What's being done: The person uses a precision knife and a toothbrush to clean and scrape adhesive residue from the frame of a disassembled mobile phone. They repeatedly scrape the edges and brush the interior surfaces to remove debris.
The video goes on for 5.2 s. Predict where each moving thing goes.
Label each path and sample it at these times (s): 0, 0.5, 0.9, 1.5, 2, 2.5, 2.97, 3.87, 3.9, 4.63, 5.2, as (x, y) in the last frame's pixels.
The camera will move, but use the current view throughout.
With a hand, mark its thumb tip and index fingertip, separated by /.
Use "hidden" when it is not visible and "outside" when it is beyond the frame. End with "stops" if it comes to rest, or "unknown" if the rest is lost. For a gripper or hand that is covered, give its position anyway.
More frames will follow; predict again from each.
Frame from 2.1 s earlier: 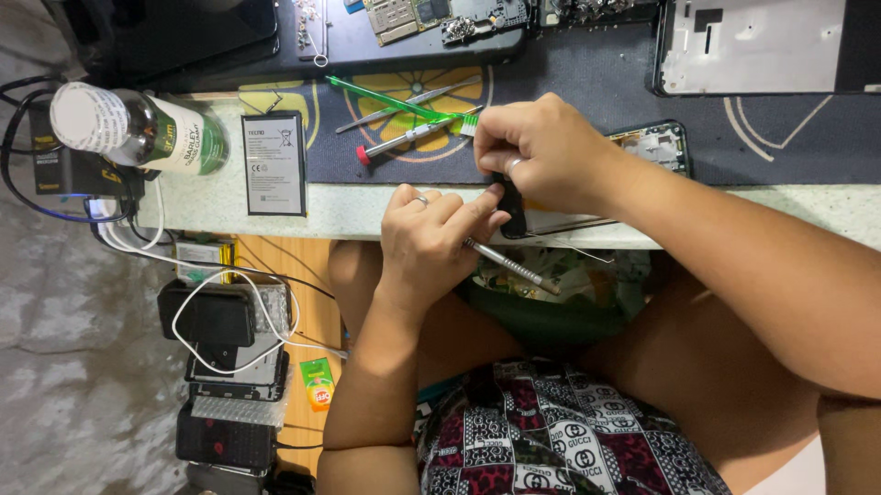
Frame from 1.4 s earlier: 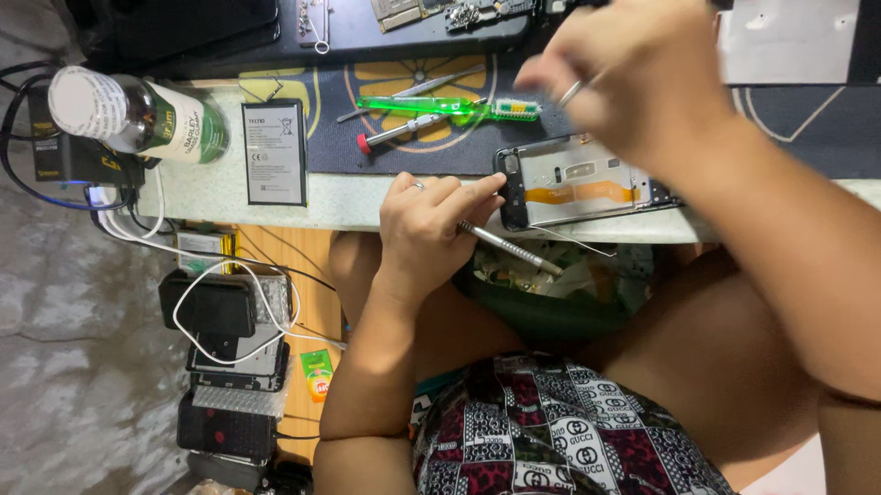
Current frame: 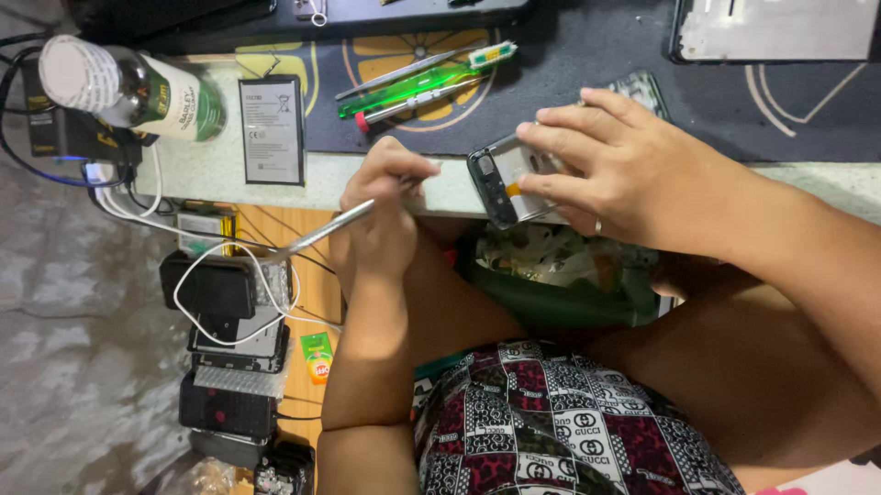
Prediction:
silver precision knife: (337, 223) (425, 207) (436, 229) (445, 228) (430, 226) (434, 223) (435, 222) (439, 221) (438, 220) (441, 211) (440, 205)
opened phone frame with orange flex cable: (569, 151) (576, 126) (581, 126) (589, 127) (588, 125) (590, 126) (590, 126) (586, 126) (586, 126) (592, 128) (598, 129)
left hand: (383, 177)/(435, 170) (464, 175)/(452, 156) (473, 181)/(465, 172) (484, 178)/(474, 166) (471, 179)/(462, 176) (474, 178)/(467, 169) (476, 177)/(467, 169) (480, 174)/(471, 166) (479, 173)/(470, 165) (485, 171)/(477, 162) (488, 171)/(477, 158)
right hand: (572, 210)/(523, 179) (540, 247)/(498, 176) (554, 219)/(502, 182) (577, 218)/(507, 187) (576, 217)/(509, 183) (577, 224)/(509, 188) (579, 220)/(507, 183) (582, 225)/(508, 185) (582, 224)/(510, 186) (579, 226)/(511, 180) (581, 224)/(516, 181)

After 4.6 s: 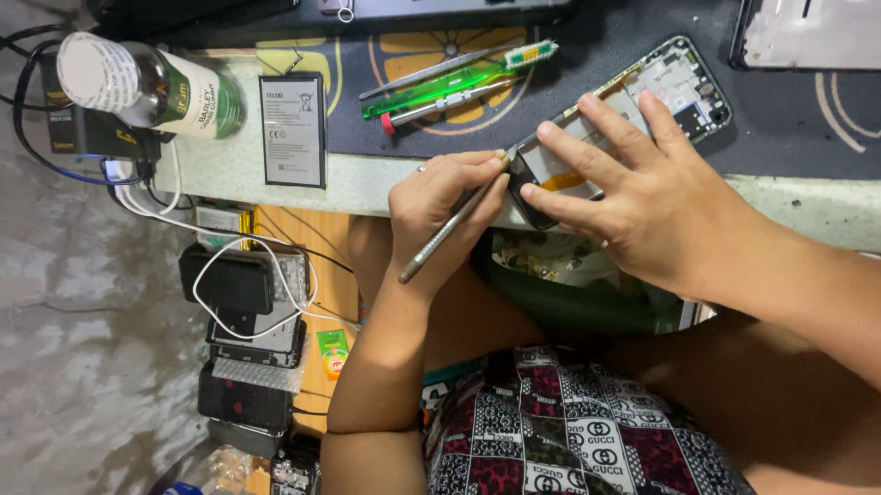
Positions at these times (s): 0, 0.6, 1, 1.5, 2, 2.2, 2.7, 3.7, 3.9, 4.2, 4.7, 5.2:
silver precision knife: (457, 217) (456, 211) (454, 224) (461, 225) (447, 227) (447, 227) (440, 229) (454, 225) (457, 223) (454, 226) (456, 224) (446, 220)
left hand: (503, 177)/(495, 168) (506, 176)/(495, 164) (500, 182)/(491, 174) (505, 182)/(501, 171) (497, 180)/(483, 178) (498, 179)/(484, 177) (493, 178)/(480, 179) (501, 172)/(488, 175) (505, 173)/(493, 175) (503, 172)/(490, 174) stops
right hand: (599, 234)/(529, 186) (602, 232)/(535, 187) (589, 235)/(530, 192) (593, 231)/(533, 192) (592, 228)/(531, 192) (592, 231)/(530, 193) (587, 230)/(530, 193) (593, 233)/(536, 190) (586, 232)/(531, 190) (580, 233)/(530, 193) (586, 229)/(529, 189) (578, 229)/(532, 193)

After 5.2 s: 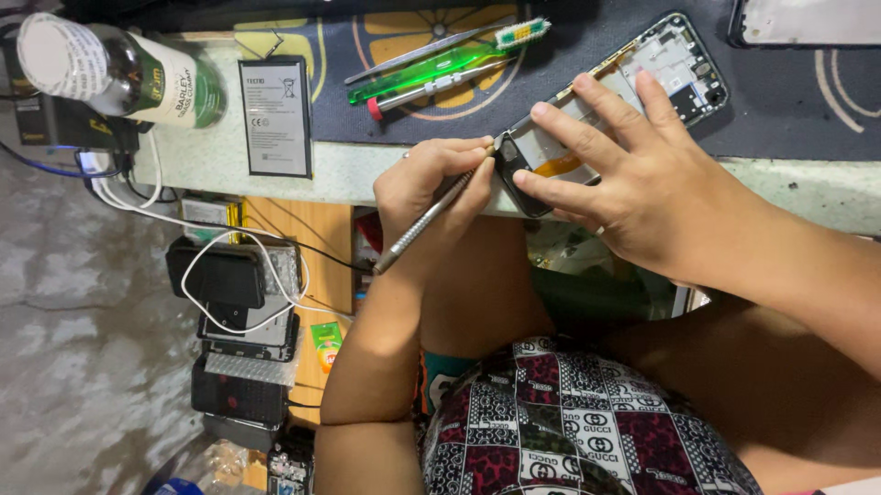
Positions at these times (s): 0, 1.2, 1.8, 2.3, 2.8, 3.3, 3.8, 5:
silver precision knife: (436, 209) (450, 203) (455, 199) (449, 201) (446, 199) (445, 198) (445, 196) (454, 200)
right hand: (572, 215)/(524, 179) (571, 215)/(528, 176) (580, 214)/(526, 174) (571, 217)/(525, 177) (574, 216)/(527, 178) (574, 216)/(529, 176) (579, 213)/(542, 156) (525, 115)/(526, 105)

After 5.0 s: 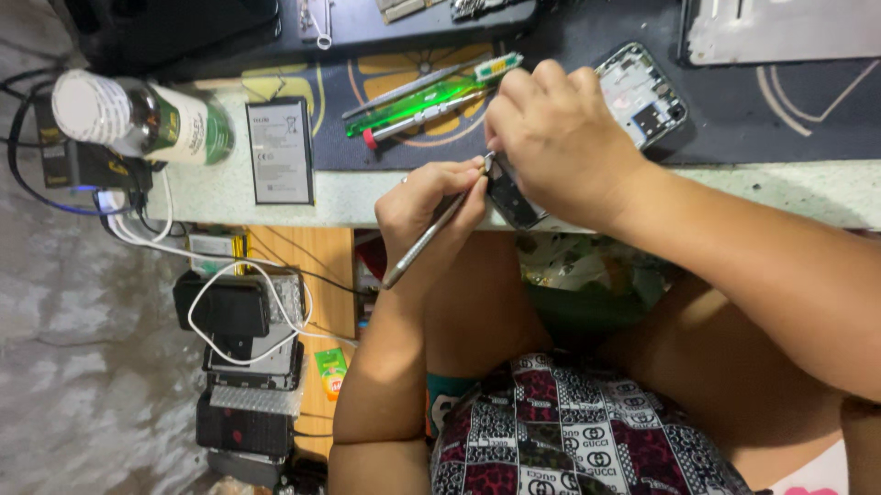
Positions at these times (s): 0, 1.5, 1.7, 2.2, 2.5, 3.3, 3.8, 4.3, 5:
silver precision knife: (440, 223) (444, 234) (443, 232) (446, 231) (445, 234) (444, 234) (448, 234) (452, 237) (456, 245)
left hand: (483, 177)/(469, 176) (489, 191)/(470, 184) (482, 188)/(469, 183) (484, 184)/(470, 181) (485, 185)/(472, 186) (482, 185)/(469, 184) (484, 186)/(470, 185) (487, 186)/(474, 184) (502, 197)/(489, 196)
right hand: (503, 143)/(503, 134) (564, 239)/(538, 195) (543, 163)/(534, 142) (529, 146)/(537, 148) (544, 133)/(530, 126) (585, 206)/(554, 200) (574, 214)/(571, 199) (560, 214)/(557, 119) (572, 213)/(550, 112)

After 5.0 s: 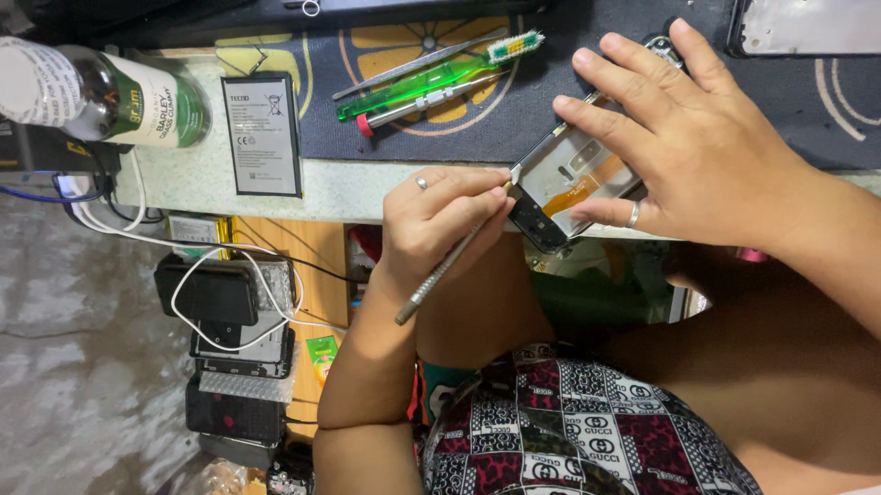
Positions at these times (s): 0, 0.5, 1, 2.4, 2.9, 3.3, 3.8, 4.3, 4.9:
silver precision knife: (458, 250) (472, 254) (463, 254) (455, 243) (464, 240) (457, 243) (451, 232) stops

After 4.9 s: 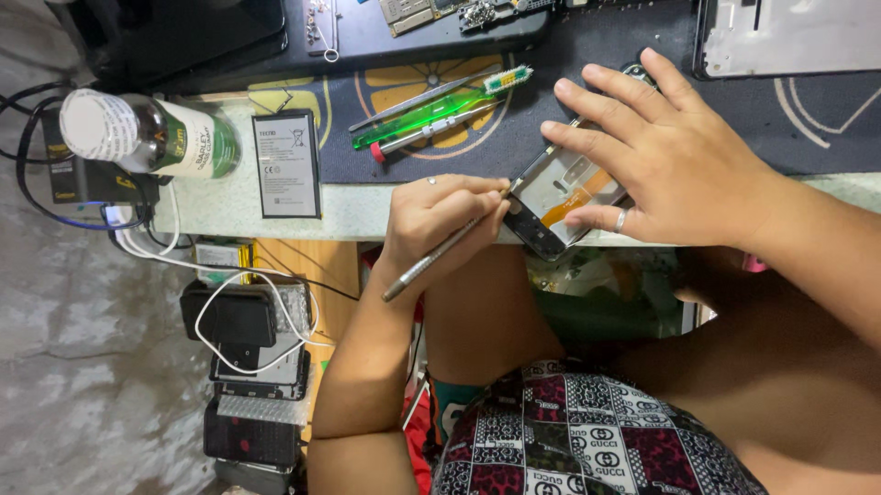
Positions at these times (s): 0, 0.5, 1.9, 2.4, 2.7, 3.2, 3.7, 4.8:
silver precision knife: (447, 243) (457, 243) (463, 259) (455, 247) (457, 243) (443, 240) (448, 248) (450, 246)

